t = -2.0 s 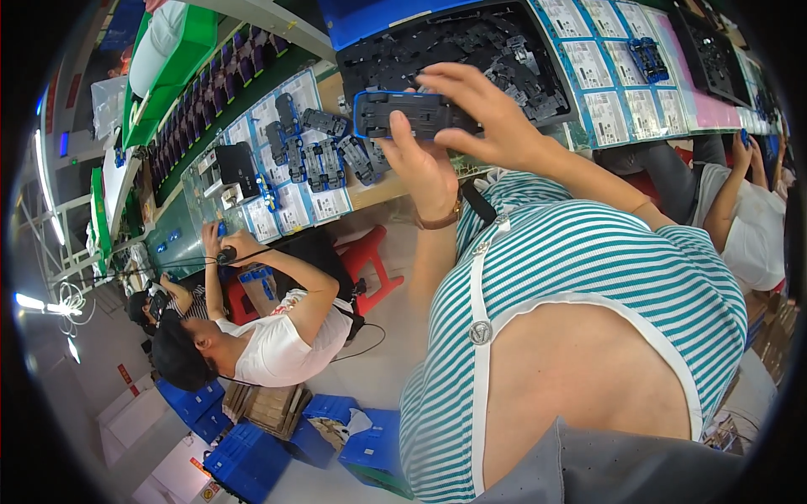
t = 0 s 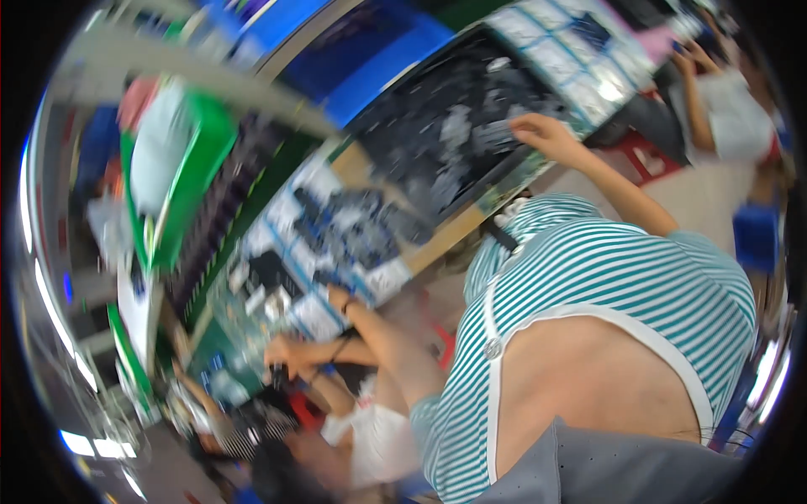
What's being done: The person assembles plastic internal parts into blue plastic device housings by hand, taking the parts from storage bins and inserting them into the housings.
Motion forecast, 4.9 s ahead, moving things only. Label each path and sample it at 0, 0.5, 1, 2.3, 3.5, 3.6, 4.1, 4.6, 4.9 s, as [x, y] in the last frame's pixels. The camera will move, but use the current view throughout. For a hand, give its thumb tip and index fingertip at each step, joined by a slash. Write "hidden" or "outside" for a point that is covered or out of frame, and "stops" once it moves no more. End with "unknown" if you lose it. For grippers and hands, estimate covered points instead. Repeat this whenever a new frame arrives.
blue toy car housing: [586, 33] [586, 33] [590, 41] [470, 181] [477, 170] [477, 169] [478, 172] [476, 180] [477, 180]
black plastic chassis plate: hidden hidden hidden hidden [481, 59] [473, 69] [478, 74] [467, 174] [466, 175]
left hand: [324, 288]/[325, 292] [319, 289]/[321, 292] [380, 230]/[373, 226] [423, 217]/[432, 180] [417, 205]/[429, 167] [416, 204]/[429, 166] [417, 210]/[427, 161] [432, 208]/[435, 159] [433, 204]/[438, 160]
right hand: [516, 135]/[509, 125] [595, 64]/[593, 67] [600, 53]/[600, 61] [497, 103]/[479, 87] [472, 67]/[467, 62] [470, 77]/[468, 64] [480, 90]/[472, 58] [462, 195]/[441, 157] [459, 190]/[436, 154]

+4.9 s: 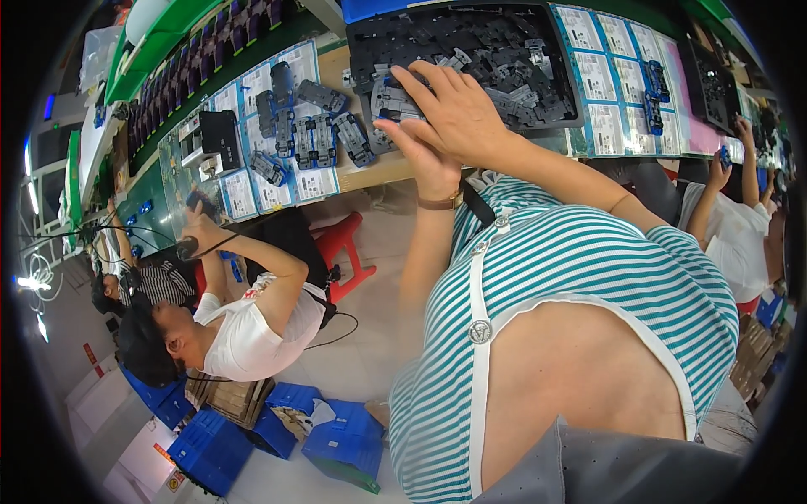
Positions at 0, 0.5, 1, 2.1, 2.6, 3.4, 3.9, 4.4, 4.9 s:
blue toy car housing: [414, 103] [413, 103] [401, 110] [309, 169] [231, 180] [279, 134] stops
black plastic chassis plate: [411, 98] [412, 101] [401, 107] [310, 170] [231, 178] [279, 133] stops
blue toy car housing: [653, 115] [653, 115] [653, 115] [653, 115] [653, 115] [653, 115] [654, 113] [528, 86] [467, 111]
left hand: [377, 124]/[410, 86] [398, 103]/[417, 84] [373, 109]/[390, 88] [304, 142]/[314, 132] [267, 163]/[261, 164] [257, 139]/[258, 138] [377, 84]/[379, 79] [467, 83]/[504, 71] [402, 117]/[444, 92]
right hand: [410, 121]/[401, 72] [420, 121]/[399, 68] [444, 99]/[430, 84] [383, 153]/[378, 129] [390, 138]/[384, 118] [621, 118]/[639, 120] [648, 127]/[664, 120] [532, 119]/[538, 76] [532, 77]/[518, 65]

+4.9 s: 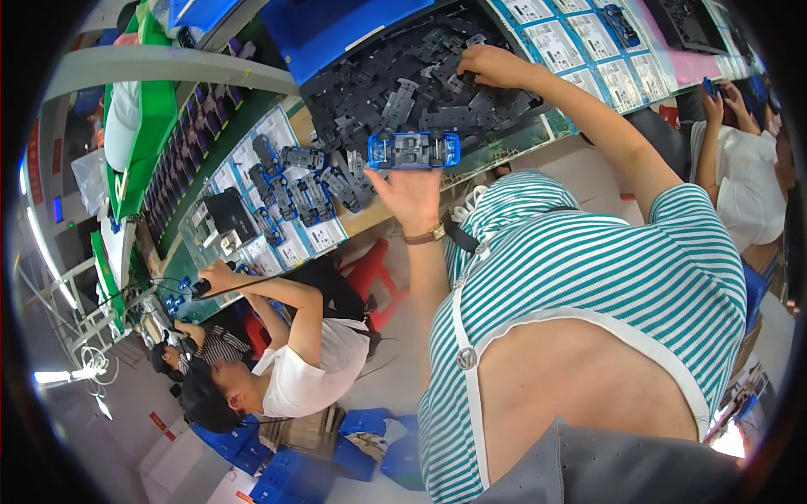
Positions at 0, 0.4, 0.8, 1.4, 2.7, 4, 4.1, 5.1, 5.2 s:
blue toy car housing: [414, 150] [403, 162] [409, 159] [405, 158] [374, 175] [311, 226] [304, 221] [292, 233] [292, 233]
black plastic chassis plate: hidden [477, 46] [469, 60] [404, 153] [374, 172] [311, 224] [305, 219] [292, 232] [292, 232]
left hand: [363, 172]/[392, 134] [356, 185]/[380, 148] [358, 182]/[383, 144] [356, 184]/[379, 140] [361, 177]/[348, 159] [295, 222]/[295, 224] [292, 221]/[291, 225] [339, 164]/[341, 158] [358, 147]/[359, 140]
right hand: [480, 78]/[462, 72] [471, 40]/[463, 31] [471, 51]/[462, 46] [436, 161]/[416, 125] [417, 153]/[402, 141] [478, 134]/[472, 127] [490, 130]/[485, 122] [615, 49]/[611, 55] [610, 48]/[606, 55]

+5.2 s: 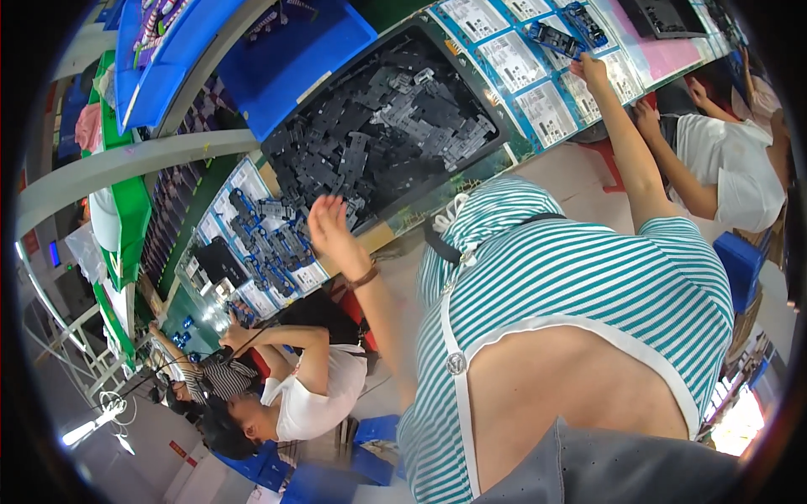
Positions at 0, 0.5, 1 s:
blue toy car housing: [555, 40] [401, 153] [332, 233]
left hand: [319, 208]/[321, 198] [367, 196]/[380, 142] [301, 273]/[309, 219]
right hand: [579, 51]/[574, 57] [447, 142]/[444, 148] [429, 182]/[402, 156]

